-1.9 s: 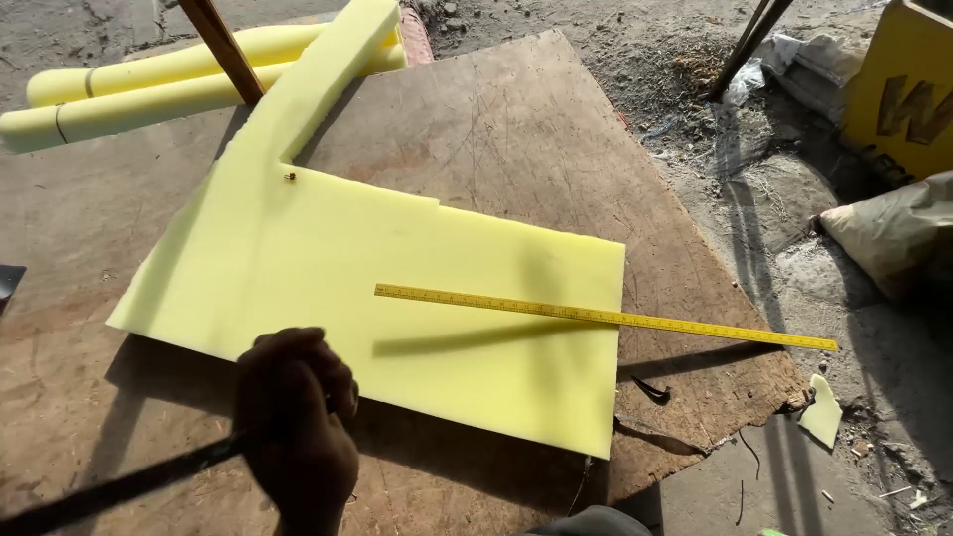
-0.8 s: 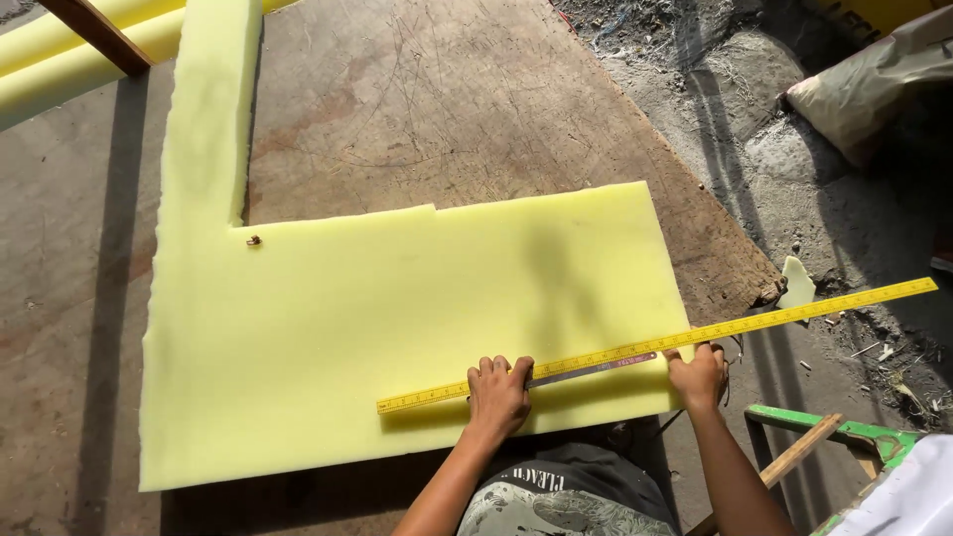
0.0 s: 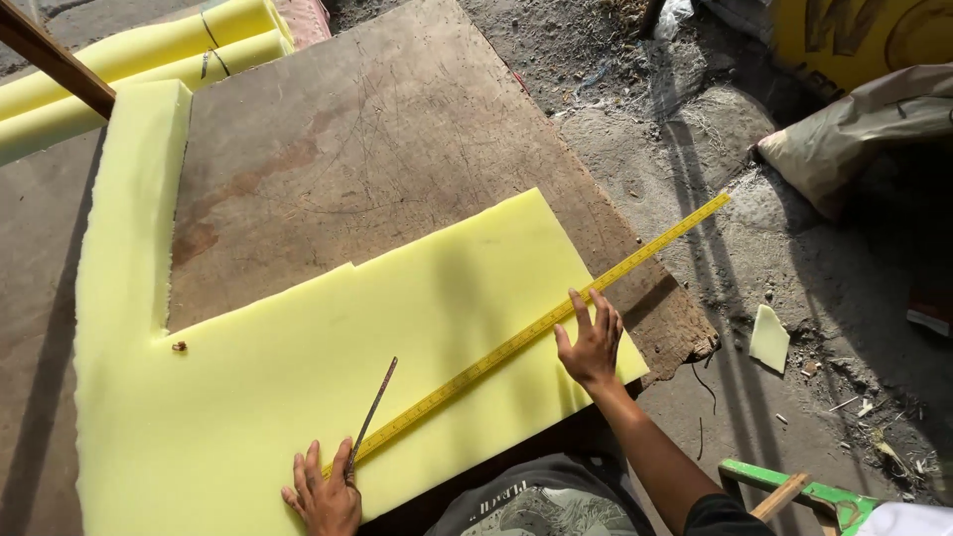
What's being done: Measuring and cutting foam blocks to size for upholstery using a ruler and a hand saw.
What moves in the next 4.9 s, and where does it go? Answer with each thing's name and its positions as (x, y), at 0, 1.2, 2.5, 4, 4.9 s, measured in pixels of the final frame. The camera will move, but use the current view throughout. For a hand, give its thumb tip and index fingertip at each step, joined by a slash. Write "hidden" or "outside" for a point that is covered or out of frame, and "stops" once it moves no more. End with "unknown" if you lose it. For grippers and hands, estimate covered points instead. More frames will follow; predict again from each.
long yellow ruler: (524, 337) (530, 367) (503, 378) (475, 401) (475, 400)
thin hacksaw blade: (371, 414) (304, 403) (310, 398) (302, 515) (315, 506)
left hand: (352, 464)/(350, 439) (310, 471)/(302, 452) (312, 481)/(294, 464) outside outside
right hand: (557, 332)/(568, 296) (492, 389)/(500, 373) (327, 454)/(322, 428) (324, 464)/(317, 431) (324, 466)/(317, 435)

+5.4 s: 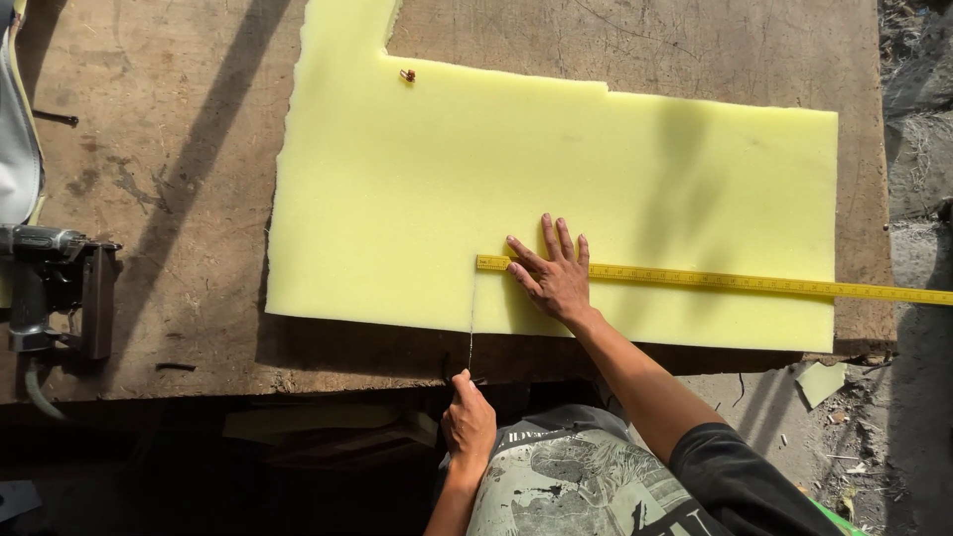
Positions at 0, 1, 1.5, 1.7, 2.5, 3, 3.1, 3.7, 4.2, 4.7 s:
long yellow ruler: (722, 280) (767, 287) (850, 309) (890, 385) (786, 484) (795, 412) (779, 413) (728, 271) (732, 263) (739, 265)
thin hacksaw blade: (471, 325) (386, 344) (622, 262) (681, 168) (679, 171) (650, 114) (671, 123) (714, 127) (702, 128) (321, 174)
large yellow foam sheet: (533, 194) (533, 194) (533, 194) (533, 194) (590, 178) (594, 130) stops
left hand: (471, 380)/(465, 374) (395, 395)/(389, 389) (594, 322)/(593, 310) (650, 238)/(650, 227) (645, 234)/(626, 196) (608, 159)/(598, 152) (620, 162)/(620, 153) (656, 124)/(653, 130) (638, 128)/(637, 135) (332, 240)/(329, 236)
right hand: (511, 265)/(510, 233) (605, 273)/(612, 268) (723, 334)/(746, 316) (749, 321)/(762, 326) (761, 350)/(747, 364) (754, 286)/(746, 276) (742, 283)/(731, 273) (740, 288)/(730, 279) (745, 284)/(736, 277) (748, 280)/(739, 271)

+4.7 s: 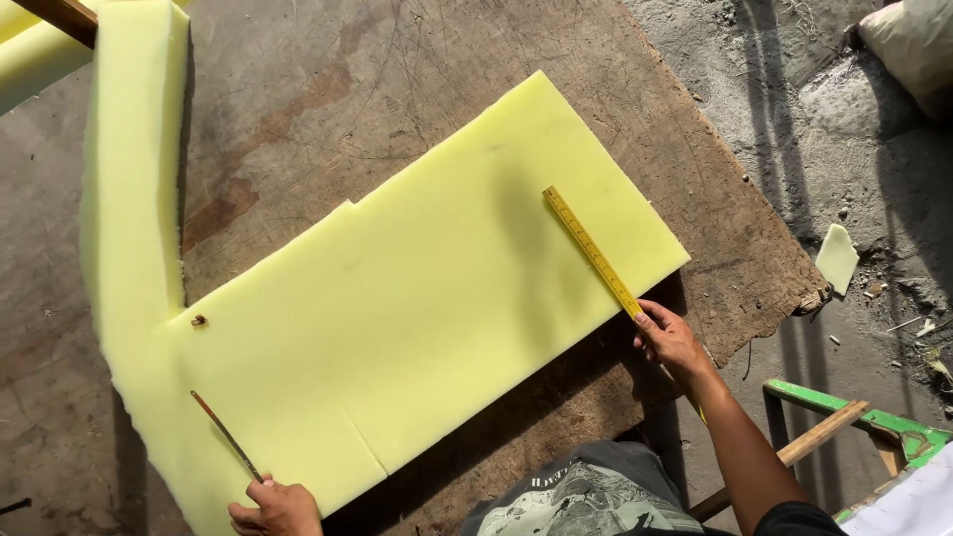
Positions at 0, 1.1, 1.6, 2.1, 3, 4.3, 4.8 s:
long yellow ruler: (625, 301) (566, 344) (564, 343) (571, 348) hidden (391, 236) (391, 236)
thin hacksaw blade: (226, 436) (441, 285) (454, 265) (422, 297) hidden (625, 137) (582, 168)
left hand: (265, 484)/(261, 484) (391, 340)/(401, 324) (396, 313)/(413, 299) (362, 347)/(378, 332) unknown
right hand: (637, 316)/(632, 302) (584, 369)/(578, 358) (585, 369)/(579, 356) (585, 372)/(581, 359) (627, 120)/(660, 104) (632, 134)/(661, 109) (624, 131)/(649, 107)

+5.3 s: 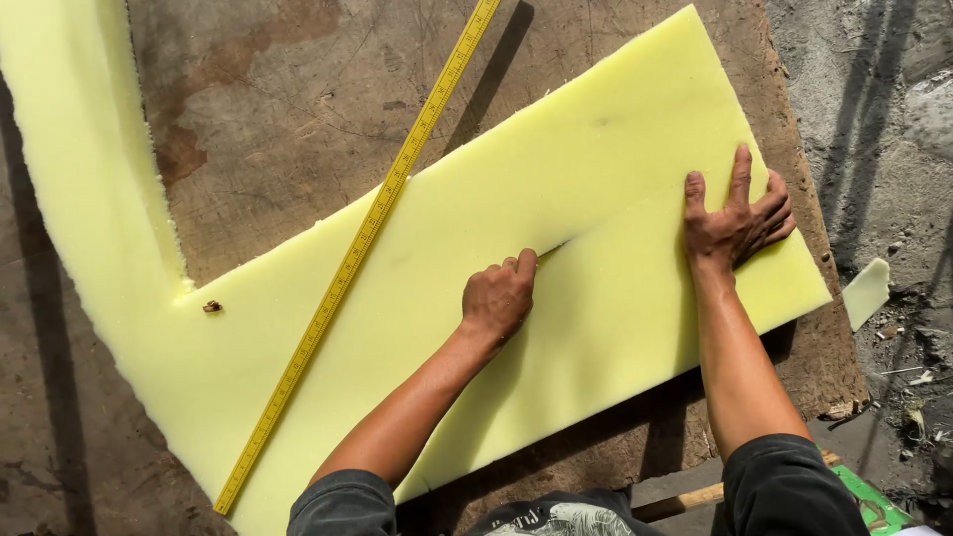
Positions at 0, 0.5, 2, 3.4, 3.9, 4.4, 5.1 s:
thin hacksaw blade: (554, 249) (443, 315) (373, 437) hidden (440, 372) outside outside
large yellow foam sheet: (432, 290) (432, 290) (432, 290) (432, 290) (432, 290) (396, 270) (386, 319)
wide rectangular foam block: hidden hidden hidden (644, 259) (640, 296) (513, 365) outside
left hand: (501, 284)/(516, 279) (393, 344)/(410, 339) (409, 497)/(414, 500) unknown
right hand: (692, 175)/(744, 148) (699, 170)/(750, 145) (359, 390)/(359, 371) (399, 422)/(404, 374) (503, 394)/(510, 328) (552, 262)/(557, 240) (427, 425)/(474, 368)

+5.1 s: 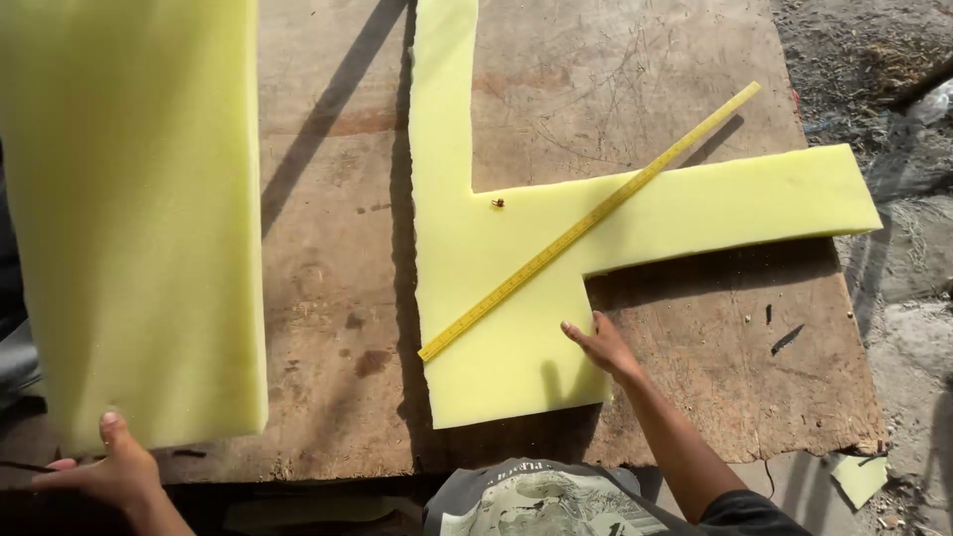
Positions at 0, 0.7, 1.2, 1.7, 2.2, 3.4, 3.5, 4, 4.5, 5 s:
long yellow ruler: (588, 222) (593, 225) (656, 420) (588, 387) (600, 439) (700, 357) (685, 357) (616, 335) stops
thin hacksaw blade: (21, 466) (480, 272) (563, 275) (537, 179) (537, 152) (447, 222) (462, 255) (446, 276) (439, 291) (445, 286)
large yellow foam sheet: (529, 268) (536, 294) (572, 270) stops
wide rectangular foam block: (141, 216) (190, 224) stops
left hand: (111, 412)/(53, 482) (465, 345)/(452, 340) (495, 334)/(479, 303) (503, 232)/(491, 218) (504, 222)/(503, 210) (434, 275)/(428, 279) (426, 295)/(424, 295) (425, 308)/(422, 309) (422, 314)/(420, 317) (417, 326)/(410, 332)
right hand: (567, 324)/(601, 308) (603, 398)/(630, 388) (659, 404)/(684, 400) (608, 429)/(607, 440) (599, 442)/(593, 440) (693, 355)/(706, 355) (667, 343)/(685, 344) (482, 299)/(514, 260) (467, 305)/(498, 265) (469, 307)/(502, 267)

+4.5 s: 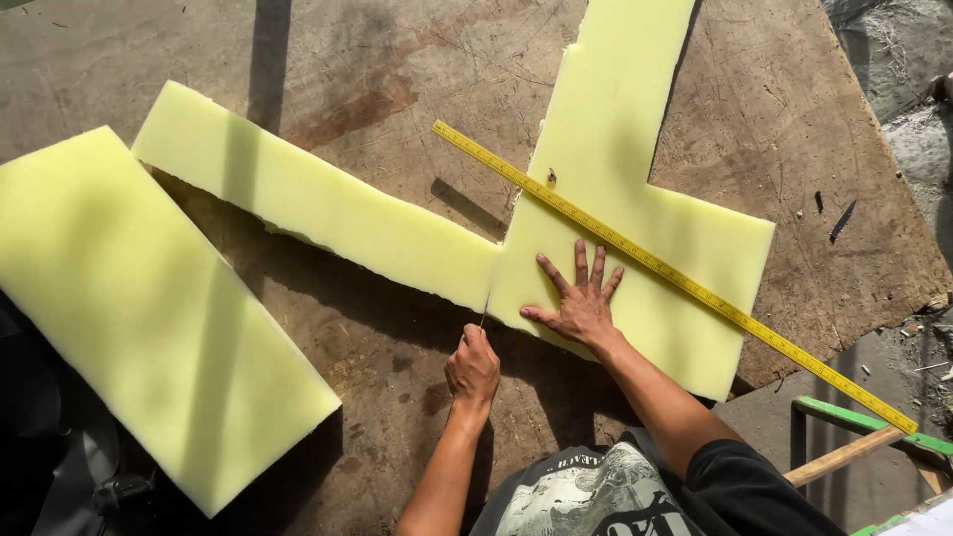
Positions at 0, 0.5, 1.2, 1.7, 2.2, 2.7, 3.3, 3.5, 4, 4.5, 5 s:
long yellow ruler: (670, 275) (670, 275) (745, 293) (855, 304) (820, 198) (853, 192) (768, 193) (765, 187) (748, 174) (748, 171) (780, 218)
thin hacksaw blade: (485, 305) (486, 294) (510, 317) (757, 330) (623, 114) (698, 190) (726, 211) (724, 237) (693, 300) (640, 365) (611, 146)
large yellow foam sheet: (610, 223) (610, 223) (610, 223) (710, 206) (723, 181) (828, 202) (897, 180) (897, 180) (897, 180) (897, 180) (934, 224)
notched foam strip: hidden hidden hidden hidden hidden hidden hidden hidden hidden (573, 183) (525, 126)
left hand: (478, 336)/(476, 340) (473, 348)/(469, 356) (532, 384)/(519, 388) (691, 345)/(677, 350) (642, 186)/(621, 193) (700, 259)/(690, 253) (722, 257)/(712, 253) (721, 289)/(712, 284) (691, 331)/(685, 324) (654, 427)/(644, 425) (653, 223)/(627, 228)
right hand: (523, 311)/(539, 255) (528, 314)/(544, 255) (751, 308)/(773, 306) (862, 334)/(881, 336) (846, 255)/(887, 235) (857, 172)/(869, 165) (764, 185)/(791, 185) (763, 182)/(788, 185) (759, 185)/(779, 184) (758, 197)/(782, 189) (799, 245)/(819, 235)

